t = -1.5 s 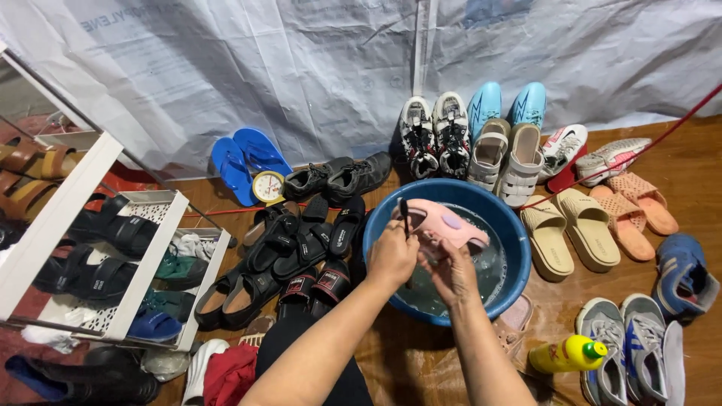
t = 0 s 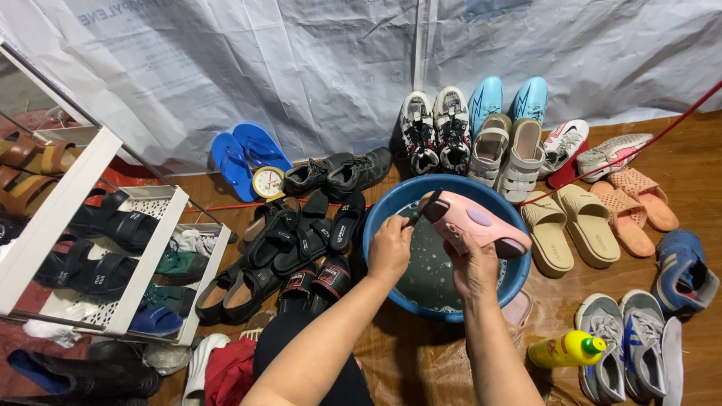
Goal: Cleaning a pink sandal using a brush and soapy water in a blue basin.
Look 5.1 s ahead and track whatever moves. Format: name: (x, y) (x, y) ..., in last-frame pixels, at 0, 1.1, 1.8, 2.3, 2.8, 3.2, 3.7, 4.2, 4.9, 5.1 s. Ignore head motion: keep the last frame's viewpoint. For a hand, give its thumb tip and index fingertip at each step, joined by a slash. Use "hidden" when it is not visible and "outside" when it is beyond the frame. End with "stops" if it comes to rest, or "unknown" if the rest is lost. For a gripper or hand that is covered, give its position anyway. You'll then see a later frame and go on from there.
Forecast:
pink slide sandal: (474, 223) (486, 216) (472, 225) (453, 227) (454, 223) (446, 222) (448, 221) (461, 220) (462, 225) (475, 222)
thin black brush: (421, 211) (420, 242) (424, 212) (418, 213) (422, 217) (428, 205) (420, 206) (422, 211) stops
left hand: (409, 228)/(407, 225) (400, 246)/(401, 249) (411, 239)/(412, 216) (407, 239)/(407, 220) (410, 248)/(409, 221) (413, 235)/(413, 209) (403, 235)/(406, 209) (400, 239)/(407, 215) (392, 237)/(407, 211) (390, 238)/(405, 213)
right hand: (462, 231)/(475, 226) (506, 228)/(507, 227) (480, 233)/(480, 240) (471, 235)/(471, 240) (476, 233)/(477, 230) (468, 233)/(466, 229) (470, 233)/(470, 229) (482, 229)/(482, 229) (473, 230)/(477, 232) (484, 228)/(491, 229)

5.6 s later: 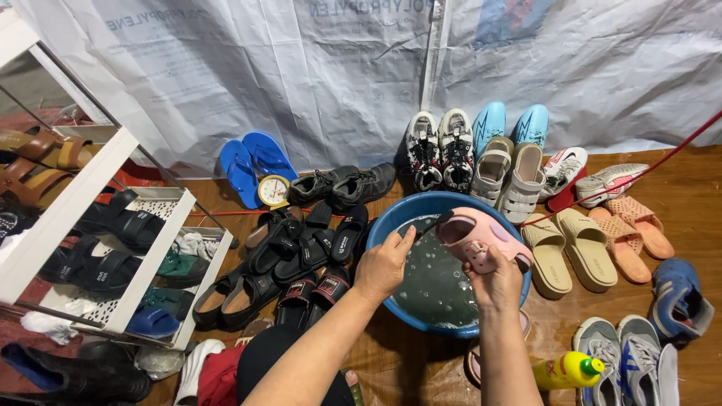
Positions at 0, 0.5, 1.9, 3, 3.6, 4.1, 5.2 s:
pink slide sandal: (483, 238) (482, 238) (460, 241) (449, 247) (470, 238) (451, 242) (475, 244)
thin black brush: (432, 226) (436, 226) (432, 225) (427, 228) (422, 238) (421, 228) (438, 232)
left hand: (400, 251)/(414, 226) (403, 251)/(418, 227) (402, 250)/(415, 225) (397, 251)/(410, 228) (391, 261)/(405, 237) (393, 253)/(404, 228) (421, 266)/(424, 240)
right hand: (493, 244)/(501, 247) (489, 243)/(500, 246) (478, 250)/(478, 254) (466, 252)/(468, 258) (491, 245)/(490, 250) (474, 248)/(474, 253) (494, 260)/(496, 244)

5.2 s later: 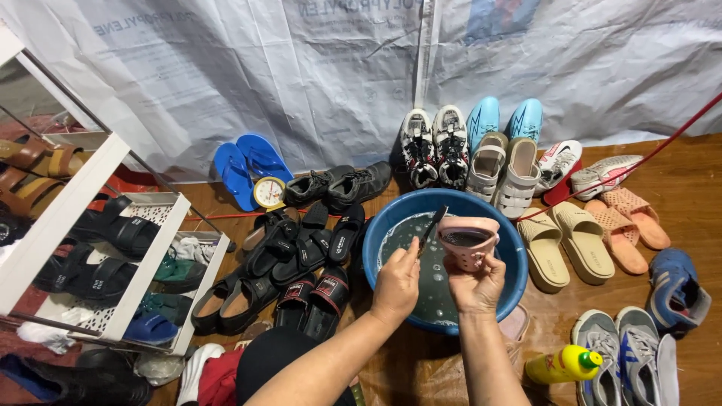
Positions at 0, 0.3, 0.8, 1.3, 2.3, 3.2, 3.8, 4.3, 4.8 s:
pink slide sandal: (468, 239) (468, 239) (475, 235) (489, 232) (486, 241) (458, 241) (451, 244) (464, 239) (477, 231)
thin black brush: (431, 229) (434, 227) (434, 231) (416, 258) (441, 229) (420, 229) (419, 243) (428, 241) (435, 241)
left hand: (415, 263)/(417, 237) (418, 261)/(421, 235) (415, 264)/(417, 237) (400, 270)/(397, 268) (418, 256)/(422, 234) (407, 257)/(405, 237) (410, 271)/(408, 255) (418, 272)/(417, 252) (421, 274)/(422, 249)
right hand: (487, 255)/(489, 239) (485, 253)/(485, 243) (490, 253)/(487, 255) (498, 247)/(502, 241) (465, 249)/(480, 247) (469, 249)/(471, 251) (471, 253)/(469, 253) (486, 250)/(486, 249) (503, 244)/(503, 240)

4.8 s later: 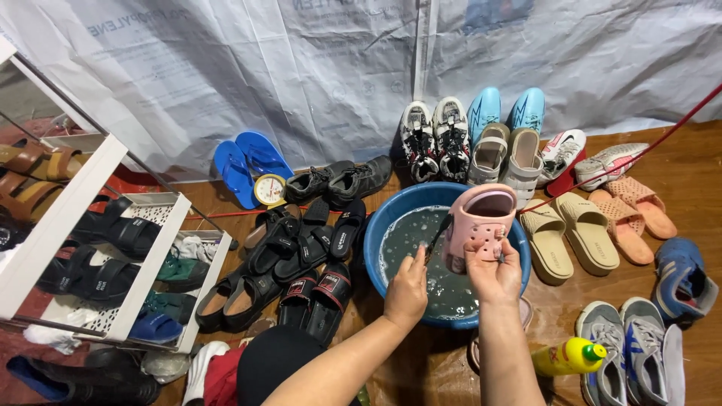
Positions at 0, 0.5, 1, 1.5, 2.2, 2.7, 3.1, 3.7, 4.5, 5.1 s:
pink slide sandal: (479, 226) (466, 225) (453, 229) (455, 232) (456, 232) (449, 233) (437, 238) (432, 236) (406, 227) (390, 237)
thin black brush: (437, 237) (434, 230) (435, 230) (415, 222) (418, 237) (412, 241) (412, 245) (418, 217) (398, 202) (455, 270)
left hand: (422, 270)/(423, 246) (417, 253)/(420, 230) (406, 249)/(413, 234) (389, 242)/(393, 225) (387, 249)/(396, 239) (389, 251)/(394, 243) (386, 253)/(389, 250) (407, 247)/(403, 241) (401, 234)/(396, 234) (372, 224)/(362, 219)
right hand: (505, 239)/(505, 234) (489, 238)/(488, 236) (481, 237)/(481, 241) (480, 241)/(480, 244) (477, 243)/(481, 247) (474, 243)/(477, 249) (465, 245)/(469, 252) (437, 241)/(445, 238) (387, 262)/(398, 245) (472, 279)/(474, 276)

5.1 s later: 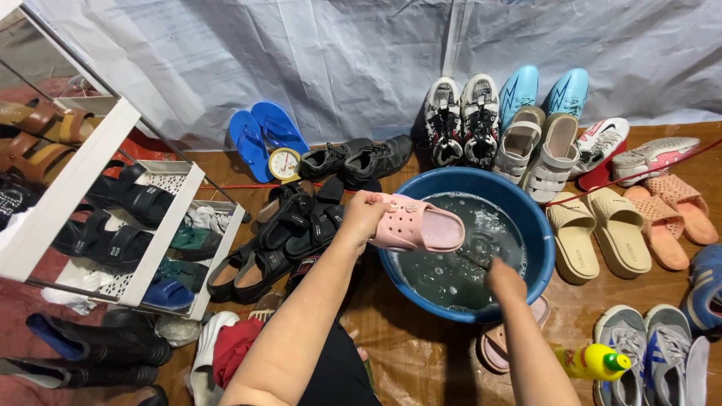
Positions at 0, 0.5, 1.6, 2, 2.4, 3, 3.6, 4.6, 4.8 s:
pink slide sandal: (412, 223) (417, 221) (405, 215) (408, 215) (421, 216) (410, 207) (398, 204) (405, 206) (409, 204)
thin black brush: (474, 261) (443, 235) (471, 230) (473, 232) (444, 244) (449, 240) (457, 275) (459, 226) (444, 236)
left hand: (393, 209)/(384, 204) (401, 213)/(389, 203) (386, 206)/(375, 200) (390, 208)/(379, 201) (404, 212)/(392, 202) (394, 200)/(383, 194) (384, 199)/(371, 194) (393, 201)/(380, 195) (396, 198)/(383, 192)
right hand: (492, 271)/(493, 268) (453, 245)/(453, 237) (496, 250)/(496, 244) (500, 253)/(500, 248) (451, 253)/(451, 248) (467, 257)/(465, 255) (486, 277)/(488, 284) (482, 246)/(485, 243) (459, 250)/(461, 248)

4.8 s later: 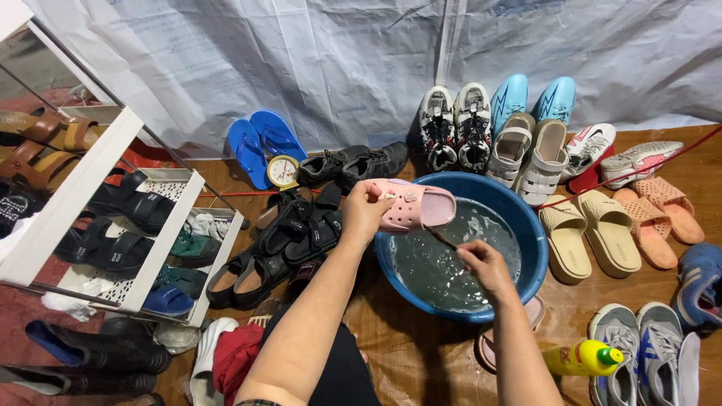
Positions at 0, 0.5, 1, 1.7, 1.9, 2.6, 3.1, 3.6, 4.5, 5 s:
pink slide sandal: (406, 206) (403, 210) (396, 217) (405, 222) (404, 219) (421, 220) stops
thin black brush: (441, 238) (440, 239) (473, 228) (448, 237) (438, 231) (455, 232) stops
left hand: (394, 201)/(381, 196) (388, 203)/(375, 197) (384, 209)/(371, 203) (379, 203)/(385, 196) (387, 210)/(394, 198) (388, 214)/(384, 194) (387, 211)/(382, 191) (391, 213)/(387, 192) stops
right hand: (456, 251)/(458, 250) (458, 257)/(460, 255) (495, 250)/(498, 251) (471, 250)/(469, 244) (455, 245)/(455, 239) (465, 241)/(464, 236) (480, 244)/(477, 239) (479, 240)/(474, 237) (476, 243)/(473, 237) (469, 244)/(467, 238)

